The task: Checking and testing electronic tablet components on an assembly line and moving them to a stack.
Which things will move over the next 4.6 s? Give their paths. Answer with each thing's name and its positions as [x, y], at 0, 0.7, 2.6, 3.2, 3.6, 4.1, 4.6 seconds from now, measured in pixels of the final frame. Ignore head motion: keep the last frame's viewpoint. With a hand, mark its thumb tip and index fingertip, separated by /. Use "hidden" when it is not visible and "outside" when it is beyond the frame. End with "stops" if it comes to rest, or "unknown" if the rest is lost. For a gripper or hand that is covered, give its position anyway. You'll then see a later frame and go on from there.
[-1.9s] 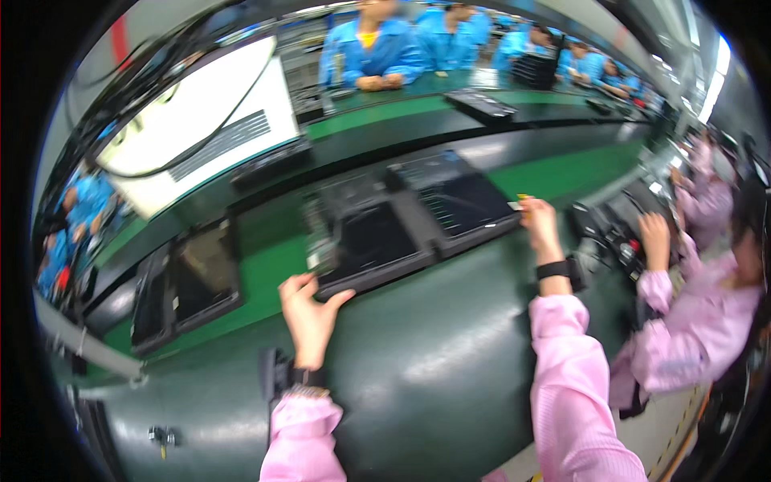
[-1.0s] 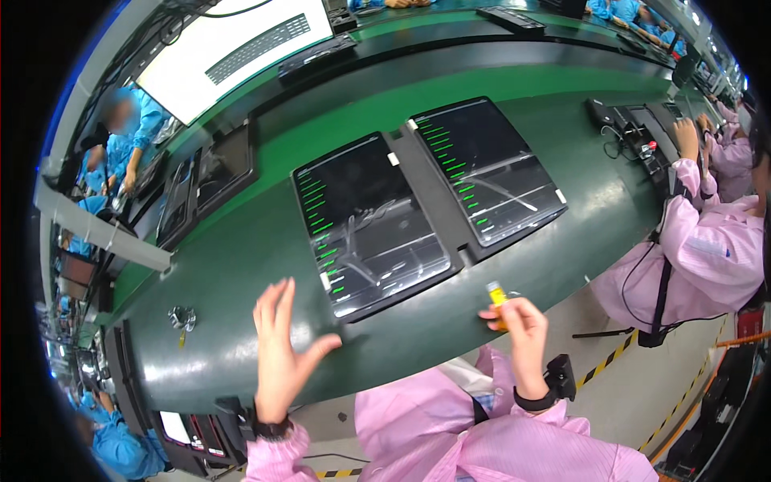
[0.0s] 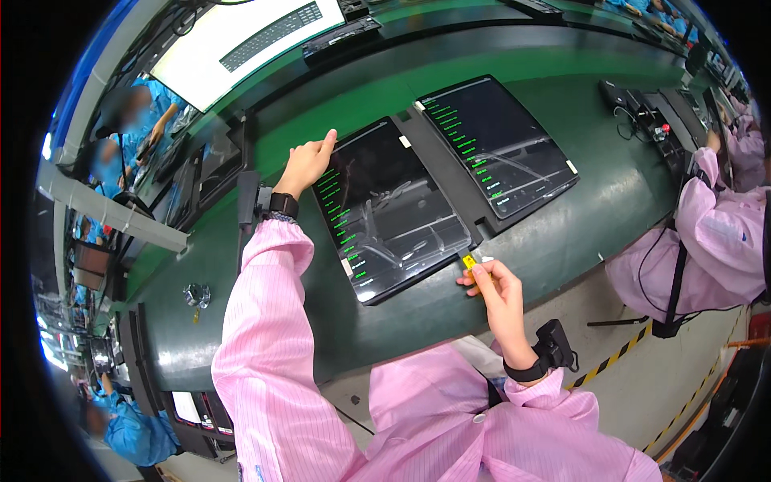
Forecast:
small yellow-taped test plug: [470, 261] [467, 265] [391, 317] stops
small yellow-taped test plug: [483, 283] [473, 290] [524, 247] [581, 198] [575, 196] [572, 192] [569, 186]
left hand: [333, 133]/[331, 148] [331, 134]/[325, 145] [449, 270]/[453, 238] [445, 261]/[451, 240] [438, 262]/[447, 241] stops
right hand: [475, 267]/[468, 275] [472, 267]/[462, 273] [524, 251]/[521, 236] [582, 204]/[567, 204] [577, 195]/[563, 204] [575, 199]/[562, 207] [567, 186]/[557, 198]

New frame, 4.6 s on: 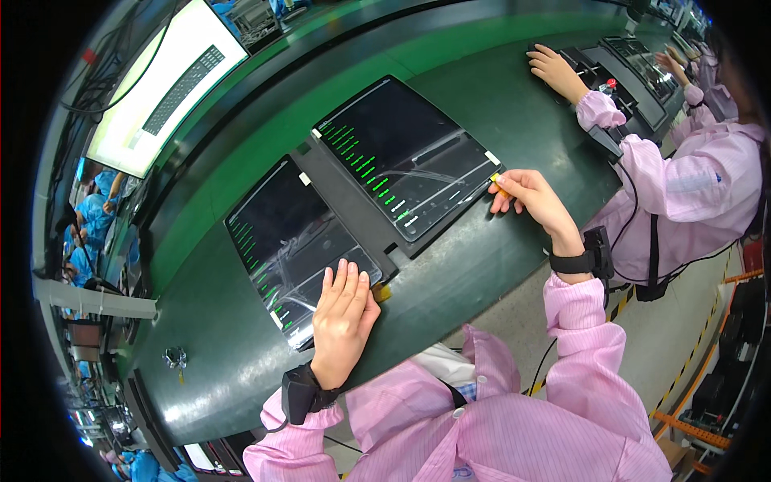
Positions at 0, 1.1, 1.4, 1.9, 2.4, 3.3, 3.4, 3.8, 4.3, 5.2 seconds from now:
black tablet with protective film: [295, 245] [295, 245] [295, 245] [295, 245] [295, 245] [264, 296] [262, 303] [265, 308] stops
black tablet with protective film: [406, 158] [406, 158] [406, 158] [406, 158] [400, 212] [380, 224] [375, 228] [374, 229] [368, 234] [368, 234]
dark foam tray: [351, 205] [351, 205] [351, 205] [351, 205] [351, 205] [316, 266] [312, 272] [306, 280] stops
small yellow-taped test plug: [496, 178] [471, 284] stops
left hand: [363, 294]/[365, 272] [463, 291]/[463, 260] [462, 284]/[465, 259] [444, 287]/[427, 243] [244, 333]/[245, 318] [244, 354]/[240, 329] [247, 367]/[241, 339] [249, 395]/[245, 368] [229, 415]/[223, 389] [180, 343]/[181, 319]
right hand: [497, 177]/[490, 192] [502, 234]/[478, 234] [501, 234]/[479, 234] [511, 226]/[490, 229] [474, 201]/[462, 180] [440, 243]/[444, 180] [436, 244]/[439, 180] [450, 235]/[442, 180] outside [347, 239]/[325, 231]

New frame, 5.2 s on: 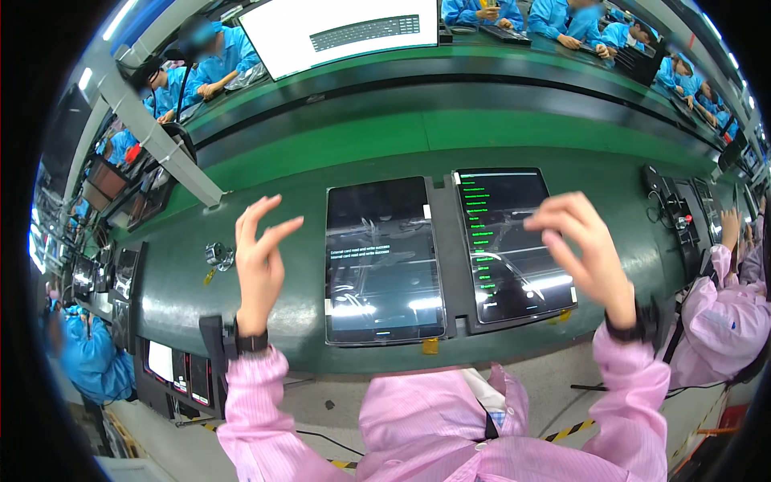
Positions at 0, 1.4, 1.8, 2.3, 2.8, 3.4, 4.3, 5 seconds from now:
left hand: [269, 242]/[295, 220] [349, 326]/[396, 327] [378, 329]/[426, 327] [347, 309]/[393, 295] [334, 271]/[373, 253] [358, 263]/[400, 252] [447, 326]/[485, 299] [524, 303]/[534, 274]
right hand: [549, 238]/[537, 224] [591, 287]/[588, 259] [571, 299]/[572, 266] [562, 296]/[569, 265] [558, 269]/[557, 257] [550, 250]/[544, 236] [587, 301]/[587, 304] [548, 334]/[548, 340]

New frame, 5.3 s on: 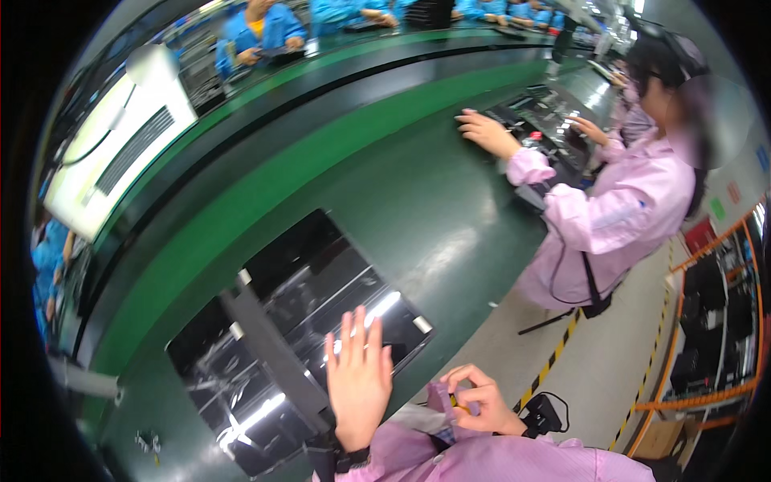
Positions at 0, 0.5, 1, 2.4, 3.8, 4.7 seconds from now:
black tablet with protective film: [239, 386] [239, 386] [239, 386] [220, 348] [133, 274] [133, 274]
black tablet with protective film: [334, 301] [334, 301] [334, 301] [324, 291] [182, 214] [182, 214]
dark foam tray: [279, 353] [279, 353] [279, 353] [258, 322] [156, 247] [156, 247]
small yellow-taped test plug: hidden hidden [314, 443] [430, 335] [426, 350] [418, 346]
small yellow-taped test plug: [457, 404] [367, 444] hidden [455, 356] hidden hidden
left hand: [383, 353]/[373, 319] [305, 422]/[300, 393] [283, 423]/[276, 398] [327, 391]/[307, 345] [112, 399]/[107, 383] [140, 453]/[135, 437]
right hand: [451, 409]/[467, 408] [357, 456]/[361, 442] [319, 458]/[319, 442] [424, 351]/[411, 352] [426, 357]/[427, 360] [419, 352]/[419, 359]

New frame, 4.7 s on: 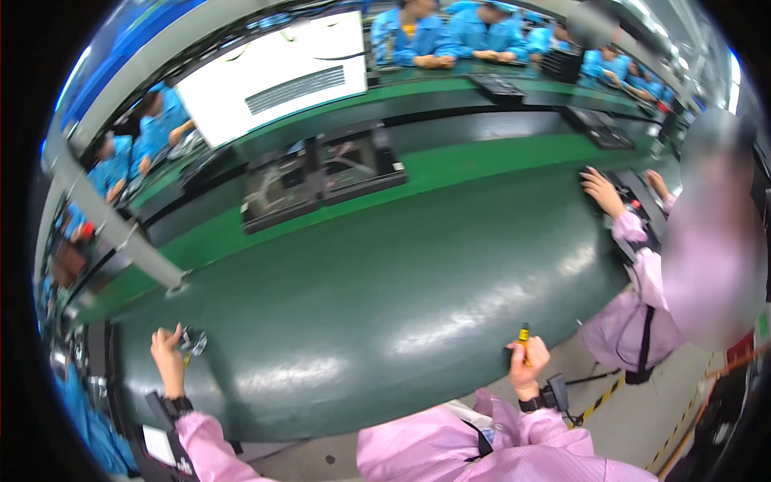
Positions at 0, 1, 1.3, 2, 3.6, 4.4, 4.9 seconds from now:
small yellow-taped test plug: [524, 335] [500, 336] [509, 254] [522, 210] [550, 220] [541, 217] [538, 219]
left hand: [173, 342]/[178, 326] [493, 322]/[496, 319] [497, 273]/[504, 256] [531, 223]/[544, 208] [597, 137]/[592, 93] [543, 165]/[536, 156] [544, 163]/[531, 155]
right hand: [518, 343]/[514, 350] [494, 342]/[487, 346] [493, 280]/[495, 272] [510, 217]/[505, 212] [544, 205]/[538, 219] [537, 202]/[530, 214] [533, 204]/[526, 217]

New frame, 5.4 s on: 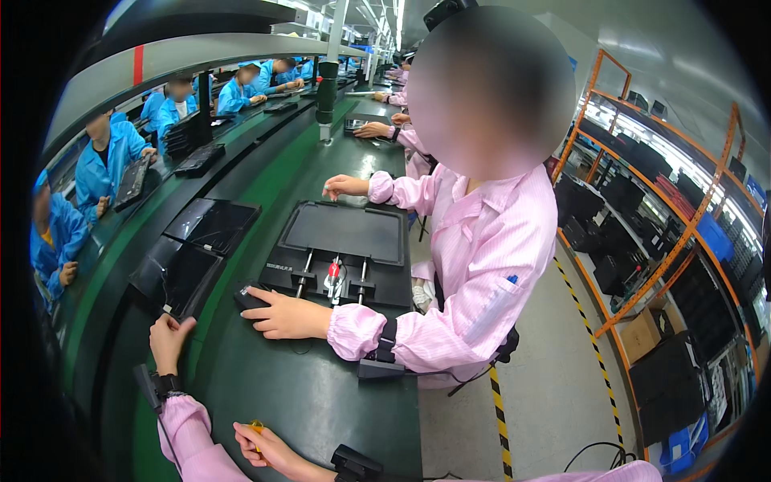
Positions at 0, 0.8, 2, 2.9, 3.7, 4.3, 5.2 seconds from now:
small yellow-taped test plug: [257, 428] [257, 429] [253, 429] [276, 432] outside hidden outside
black tablet with green test menu: [176, 275] [171, 289] [159, 301] hidden hidden hidden hidden
black tablet with green test menu: [212, 224] [205, 232] [195, 242] outside outside stops
dark foam tray: [196, 251] [190, 261] [179, 273] hidden hidden hidden hidden
left hand: [190, 320]/[175, 334] [190, 342]/[164, 338] [157, 332]/[166, 347] unknown
right hand: [234, 421]/[247, 441] [235, 421]/[251, 442] [232, 421]/[248, 443] [256, 389]/[263, 411] unknown

